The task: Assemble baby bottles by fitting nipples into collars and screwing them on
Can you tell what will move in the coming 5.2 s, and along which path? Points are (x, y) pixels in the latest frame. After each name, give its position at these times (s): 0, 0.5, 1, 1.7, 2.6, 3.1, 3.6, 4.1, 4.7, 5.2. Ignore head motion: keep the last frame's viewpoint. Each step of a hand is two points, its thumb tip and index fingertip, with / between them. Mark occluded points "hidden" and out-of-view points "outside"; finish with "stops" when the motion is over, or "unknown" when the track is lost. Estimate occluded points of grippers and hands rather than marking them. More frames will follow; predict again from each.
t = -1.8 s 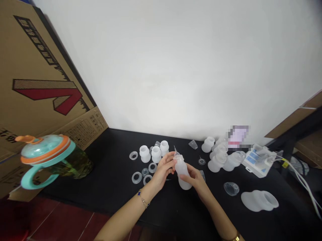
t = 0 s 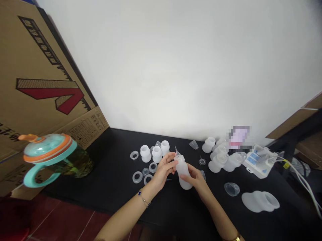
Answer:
frosted baby bottle with collar and nipple: (183, 173) (184, 173) (183, 172) (183, 172) (183, 168) (188, 179) (191, 185) (190, 184) (189, 182) (189, 181)
left hand: (178, 161)/(177, 155) (177, 160)/(177, 155) (177, 158)/(177, 156) (176, 158)/(178, 155) (183, 166)/(186, 160) (190, 176)/(193, 174) (192, 181)/(194, 181) (193, 180)/(195, 179) (192, 178)/(193, 177) (192, 178)/(192, 176)
right hand: (180, 174)/(178, 163) (180, 174)/(178, 163) (180, 175)/(177, 163) (180, 174)/(178, 163) (188, 165)/(185, 156) (197, 160)/(189, 157) (196, 160)/(187, 160) (196, 161)/(188, 160) (193, 164)/(187, 160) (191, 166)/(187, 159)

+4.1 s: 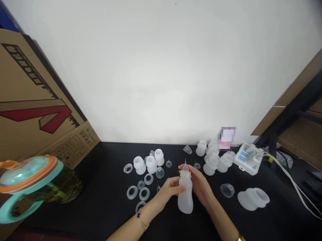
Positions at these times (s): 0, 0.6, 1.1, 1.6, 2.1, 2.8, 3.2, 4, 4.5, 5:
left hand: (188, 187)/(190, 185) (186, 184)/(188, 183) (186, 184)/(187, 183) (185, 182)/(188, 179) stops
right hand: (189, 166)/(181, 166) (186, 170)/(181, 166) (185, 172)/(181, 166) (182, 176)/(179, 165) stops

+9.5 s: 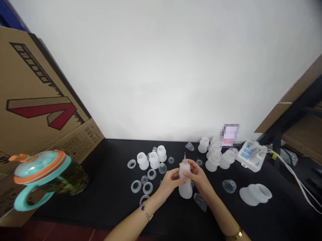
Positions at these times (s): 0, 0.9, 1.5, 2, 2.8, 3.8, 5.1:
left hand: (189, 180)/(190, 173) (189, 179)/(190, 172) (189, 179)/(190, 173) (189, 179)/(190, 172) (190, 183)/(191, 177) (192, 188)/(192, 179) (192, 187)/(192, 180)
right hand: (183, 172)/(184, 162) (184, 171)/(182, 161) (184, 171)/(182, 162) (183, 171)/(182, 161) (191, 162)/(184, 164) stops

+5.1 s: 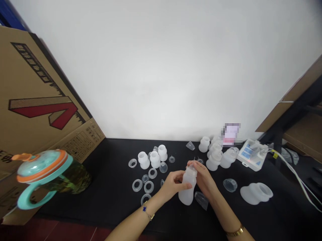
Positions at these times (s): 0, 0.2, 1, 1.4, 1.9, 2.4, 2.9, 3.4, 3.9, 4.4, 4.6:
frosted baby bottle with collar and nipple: (188, 185) (188, 185) (188, 186) (188, 187) (190, 196) (190, 196) (190, 194) (189, 193) stops
left hand: (193, 186)/(193, 179) (193, 186)/(193, 179) (194, 188)/(193, 179) (192, 185)/(193, 182) (192, 190)/(196, 192) (195, 196)/(195, 192) (196, 196)/(193, 193) (195, 194)/(190, 192) (195, 193)/(188, 190) (194, 192)/(191, 188) (194, 190)/(192, 190)
right hand: (193, 162)/(189, 164) (193, 162)/(190, 165) (193, 163)/(192, 168) (193, 162)/(188, 164) (196, 170)/(185, 175) (191, 166)/(187, 180) (190, 165)/(187, 180) (190, 163)/(186, 178) (191, 162)/(185, 176) (190, 162)/(182, 173) (190, 163)/(185, 167)

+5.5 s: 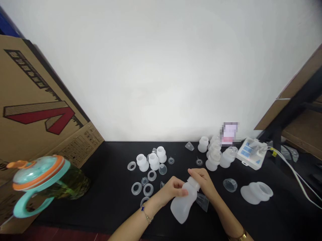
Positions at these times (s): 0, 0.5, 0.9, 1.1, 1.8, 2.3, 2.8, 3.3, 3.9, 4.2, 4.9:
frosted baby bottle with collar and nipple: (185, 199) (186, 201) (187, 200) (186, 200) (184, 191) (184, 188) (183, 183) (178, 171) stops
left hand: (189, 194)/(191, 197) (190, 196)/(189, 199) (192, 197)/(185, 199) (192, 197)/(183, 199) (188, 186)/(189, 191) (188, 183)/(190, 184) (187, 179)/(190, 176) (178, 166)/(182, 163) (179, 169)/(178, 160) stops
right hand: (187, 168)/(199, 183) (187, 169)/(198, 181) (187, 169)/(198, 180) (186, 169)/(198, 180) (189, 165)/(191, 174) (185, 169)/(185, 176) (187, 166)/(183, 171) (180, 173)/(178, 163) (184, 170)/(181, 161) stops

